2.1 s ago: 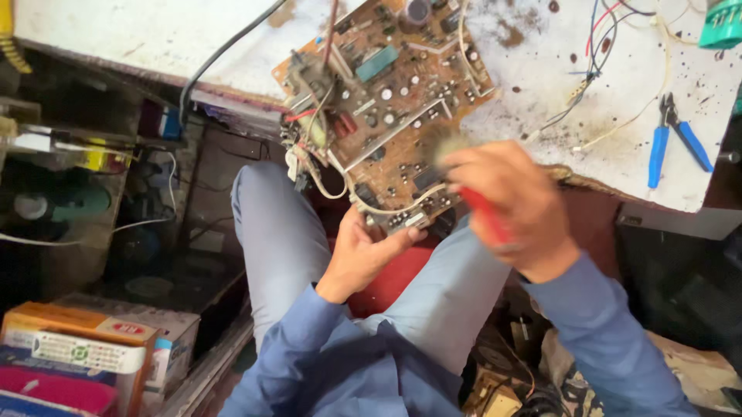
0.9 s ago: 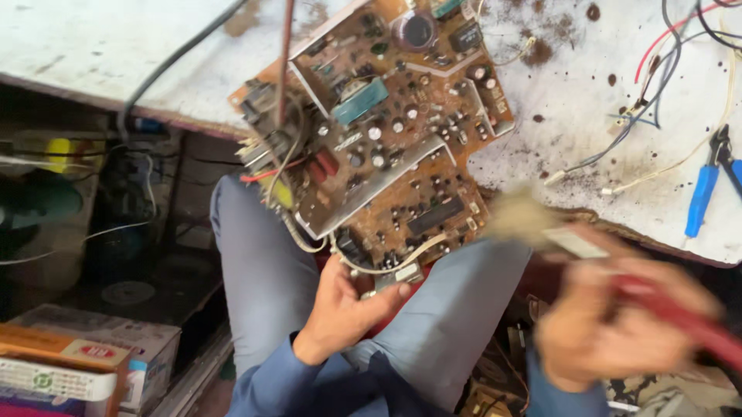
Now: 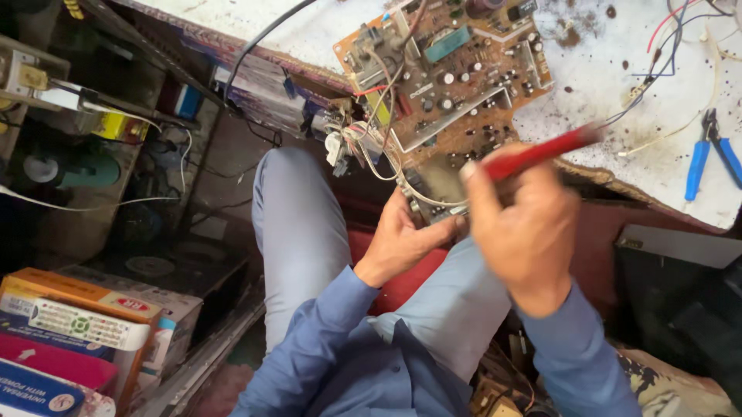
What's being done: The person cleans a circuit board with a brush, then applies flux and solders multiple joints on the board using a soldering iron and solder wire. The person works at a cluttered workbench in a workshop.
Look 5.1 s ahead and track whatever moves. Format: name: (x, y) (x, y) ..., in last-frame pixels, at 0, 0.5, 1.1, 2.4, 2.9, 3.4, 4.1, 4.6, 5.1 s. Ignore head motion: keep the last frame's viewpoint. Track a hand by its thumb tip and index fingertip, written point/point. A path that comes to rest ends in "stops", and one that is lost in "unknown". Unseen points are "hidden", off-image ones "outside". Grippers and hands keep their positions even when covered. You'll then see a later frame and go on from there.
large brown and green circuit board: (443, 93) (451, 96) (463, 87) (456, 80) (454, 72) (463, 76) (467, 97) (457, 95) (447, 97)
red-handled paintbrush: (504, 166) (515, 175) (478, 186) (514, 143) (453, 96) (468, 106) (669, 186) (626, 156) (547, 67)
left hand: (457, 221)/(445, 176) (456, 225)/(444, 171) (465, 224)/(449, 174) (451, 213)/(425, 160) (456, 212)/(434, 164) (462, 218)/(434, 164) (464, 221)/(423, 158) (460, 219)/(433, 159) (457, 228)/(434, 173)
right hand: (473, 175)/(486, 173) (478, 170)/(501, 162) (445, 180)/(465, 168) (495, 121)/(497, 106) (440, 87)/(449, 77) (442, 93)/(451, 82) (625, 180)/(634, 182) (573, 145)/(592, 141) (531, 64)/(525, 54)

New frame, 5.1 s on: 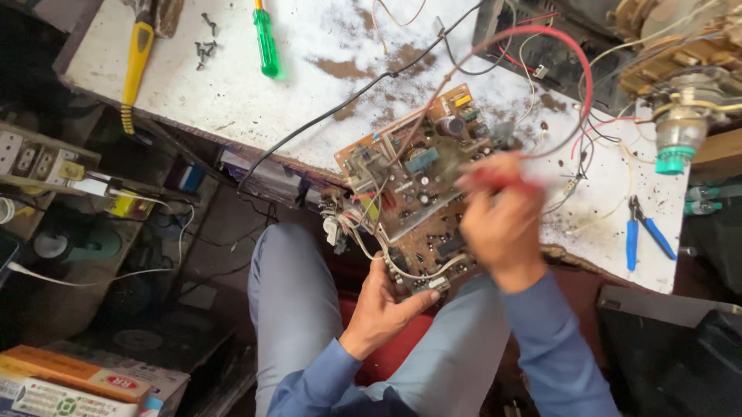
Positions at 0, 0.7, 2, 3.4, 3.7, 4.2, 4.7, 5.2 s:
large brown and green circuit board: (420, 185) (422, 190) (424, 194) (425, 184) (422, 179) (420, 176) (423, 165) (421, 173)
red-handled paintbrush: (487, 177) (518, 165) (604, 255) (475, 142) (550, 242) (628, 353) (438, 211) (500, 204)
left hand: (432, 294)/(412, 246) (429, 292)/(409, 244) (430, 294)/(421, 252) (430, 285)/(407, 230) (427, 285)/(406, 231) (425, 284)/(403, 234) (423, 283)/(406, 248) (433, 288)/(412, 244)
right hand: (476, 174)/(470, 168) (488, 164)/(500, 160) (598, 264)/(617, 271) (461, 142)/(465, 136) (530, 244)/(553, 236) (601, 329)/(637, 331) (407, 191)/(419, 198) (486, 198)/(497, 194)

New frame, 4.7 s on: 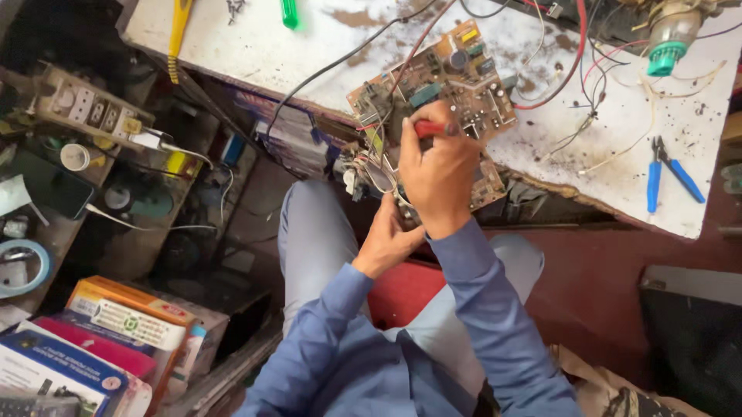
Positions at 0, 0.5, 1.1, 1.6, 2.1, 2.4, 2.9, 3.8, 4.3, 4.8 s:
large brown and green circuit board: (431, 116) (427, 120) (428, 113) (417, 136) (439, 118) (444, 100) (460, 101) (452, 99) (451, 102) (520, 113)
red-handled paintbrush: (429, 127) (479, 110) (430, 130) (631, 211) (664, 143) (676, 78) stops
small circuit board with white socket: (351, 176) (351, 176) (351, 176) (351, 176) (351, 176) (351, 176) (351, 176) (448, 259) outside (615, 12)
left hand: (432, 226)/(417, 197) (440, 226)/(421, 189) (435, 219)/(418, 188) (434, 224)/(413, 185) (478, 184)/(452, 164) (493, 170)/(476, 166) (455, 225)/(445, 229) (378, 152)/(395, 76) (396, 141)/(409, 80) (477, 129)/(490, 50)
right hand: (409, 125)/(419, 130) (476, 122)/(488, 119) (412, 100)/(422, 107) (620, 210)/(665, 198) (654, 149)/(665, 140) (679, 71)/(681, 74) (628, 178)/(624, 176) (487, 254)/(471, 227) outside (590, 204)/(630, 180)

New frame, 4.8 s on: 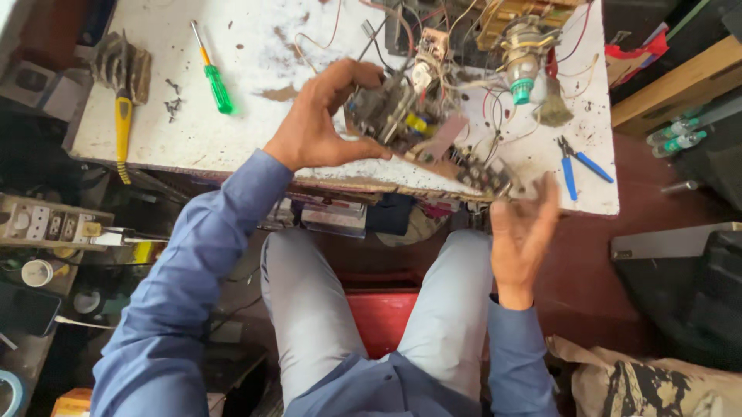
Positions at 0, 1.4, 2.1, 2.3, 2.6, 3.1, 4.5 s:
large brown and green circuit board: (427, 133) (432, 161) (422, 130) (426, 134) (406, 138) (407, 128) (421, 145)
blue-handled wire cutters: (575, 163) (575, 163) (575, 163) (575, 163) (570, 147) (559, 102) (537, 120)
left hand: (386, 160)/(377, 90) (367, 135)/(340, 123) (339, 88)/(355, 98) (347, 122)/(351, 113) (348, 123)/(350, 131) (344, 118)/(355, 121) (216, 288)/(233, 280)
right hand: (505, 201)/(535, 171) (509, 133)/(519, 122) (491, 99)/(508, 94) (531, 144)/(541, 135) (550, 174)/(587, 147) (543, 112)/(556, 88) (272, 278)/(227, 273)

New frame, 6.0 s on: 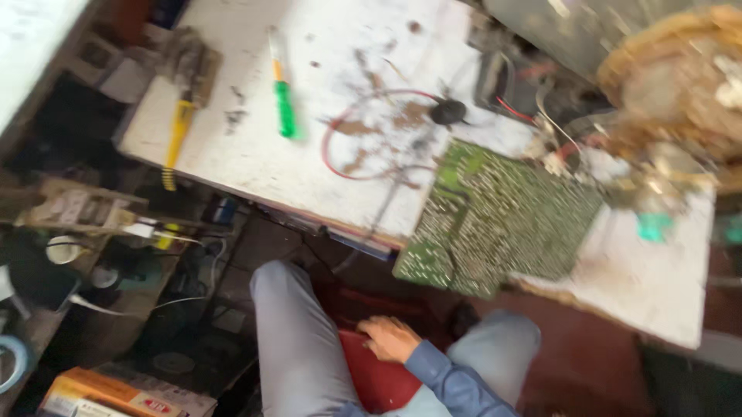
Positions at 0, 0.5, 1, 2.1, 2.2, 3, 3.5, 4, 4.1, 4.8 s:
wooden tool drawer: hidden hidden hidden hidden hidden (374, 243) (381, 257) (379, 259) (382, 267) hidden
thin yellow tweezers: hidden hidden hidden hidden hidden hidden (408, 272) (395, 271) (402, 281) (458, 361)
left hand: (114, 149)/(61, 141) outside outside (319, 298)/(295, 296) (333, 324)/(322, 312) (343, 266)/(328, 253) (364, 290)/(373, 284) (363, 281)/(386, 275) (367, 276)/(390, 271) (419, 336)/(430, 337)

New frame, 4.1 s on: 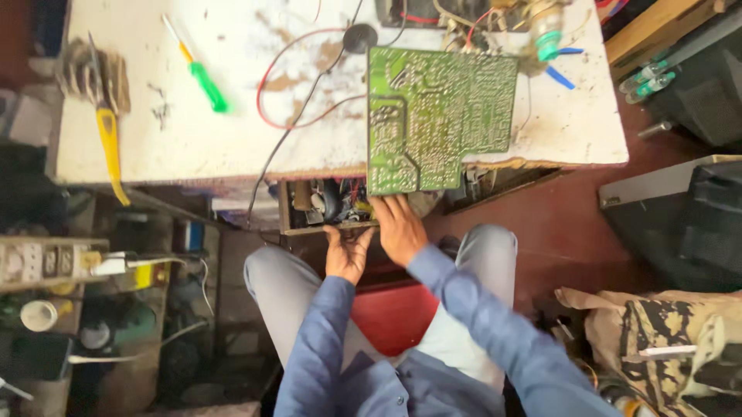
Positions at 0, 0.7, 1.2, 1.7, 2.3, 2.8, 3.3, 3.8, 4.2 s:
thin yellow tweezers: (358, 205) (440, 252) (459, 258) (454, 262) (393, 272) (445, 252) (471, 257) (467, 255) (507, 243)
left hand: (325, 223)/(347, 214) (394, 246)/(405, 244) (424, 251)/(425, 251) (432, 249)/(434, 250) (370, 267)/(366, 268) (358, 151)/(347, 169) (362, 63)/(353, 74) (320, 102)/(293, 64) (371, 106)/(367, 100)
right hand: (380, 218)/(373, 200) (440, 255)/(437, 246) (459, 262)/(454, 251) (461, 266)/(453, 259) (397, 276)/(393, 266) (442, 255)/(438, 249) (464, 259)/(463, 253) (462, 257)/(460, 251) (492, 227)/(494, 236)

